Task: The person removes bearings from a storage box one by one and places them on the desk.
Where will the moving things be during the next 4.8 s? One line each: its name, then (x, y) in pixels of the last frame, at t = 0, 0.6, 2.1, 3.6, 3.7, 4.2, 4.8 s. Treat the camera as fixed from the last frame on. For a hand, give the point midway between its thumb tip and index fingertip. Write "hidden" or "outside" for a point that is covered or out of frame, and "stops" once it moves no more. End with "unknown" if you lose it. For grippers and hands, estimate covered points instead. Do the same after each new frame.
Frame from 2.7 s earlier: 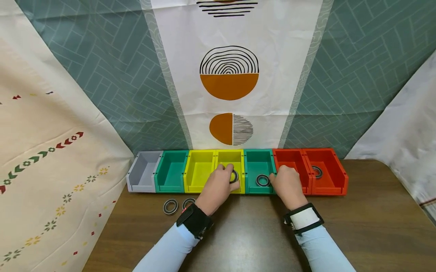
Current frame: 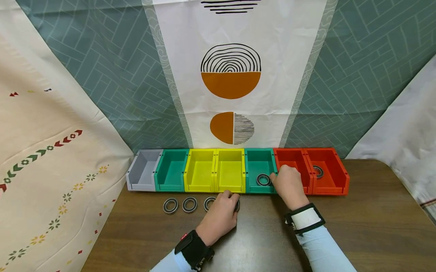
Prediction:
left hand: (236, 205) (235, 206) (217, 166) (214, 176) stops

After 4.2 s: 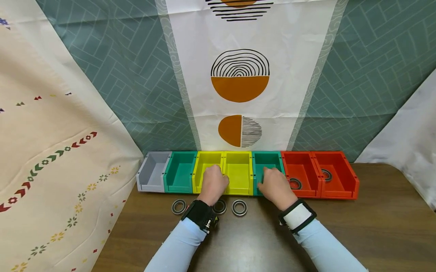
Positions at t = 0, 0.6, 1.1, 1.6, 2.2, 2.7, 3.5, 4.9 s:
black and silver ball bearing: hidden hidden hidden hidden (262, 179) (262, 176) (264, 177) (257, 198)
right hand: (259, 177) (260, 183) (260, 182) (261, 181) (260, 181) (259, 176) (259, 176) (253, 200)

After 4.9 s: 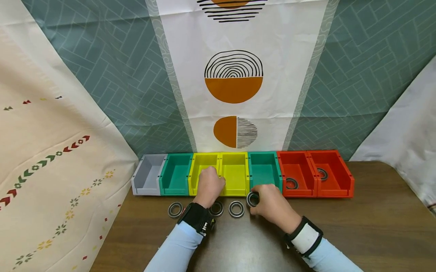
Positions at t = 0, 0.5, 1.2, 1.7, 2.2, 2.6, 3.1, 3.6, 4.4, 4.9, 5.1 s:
black and silver ball bearing: (253, 199) (253, 203) (252, 207) (254, 208) stops
right hand: (249, 201) (250, 207) (249, 213) (252, 214) (250, 199) (268, 166) (283, 166) (285, 177) (286, 180) (288, 184) (289, 185)

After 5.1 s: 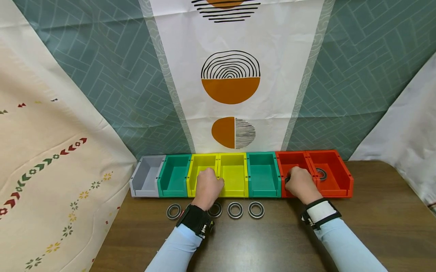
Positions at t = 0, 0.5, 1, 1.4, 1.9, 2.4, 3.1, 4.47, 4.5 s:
black and silver ball bearing: (290, 178) (290, 178) (290, 178) (290, 177) (294, 172) (291, 173) (283, 179) (275, 203) (275, 204)
right hand: (288, 185) (287, 183) (286, 182) (286, 182) (289, 171) (285, 172) (277, 177) (269, 204) (269, 204)

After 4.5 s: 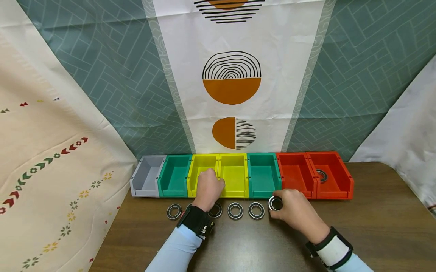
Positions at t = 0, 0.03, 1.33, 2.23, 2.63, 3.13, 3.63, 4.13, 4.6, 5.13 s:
right hand: (269, 204) (269, 205) (270, 212) (291, 171) (310, 163) (316, 168) (318, 176) (320, 176) (318, 179) (316, 179)

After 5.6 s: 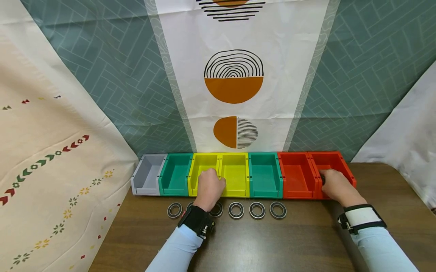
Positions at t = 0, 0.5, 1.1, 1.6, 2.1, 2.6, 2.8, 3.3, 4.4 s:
black and silver ball bearing: (324, 178) (326, 179) (333, 171) (326, 171) (316, 177) (311, 188) (309, 191) (303, 200) (301, 210)
right hand: (319, 180) (323, 185) (329, 171) (319, 172) (311, 177) (305, 187) (303, 190) (296, 200) (295, 212)

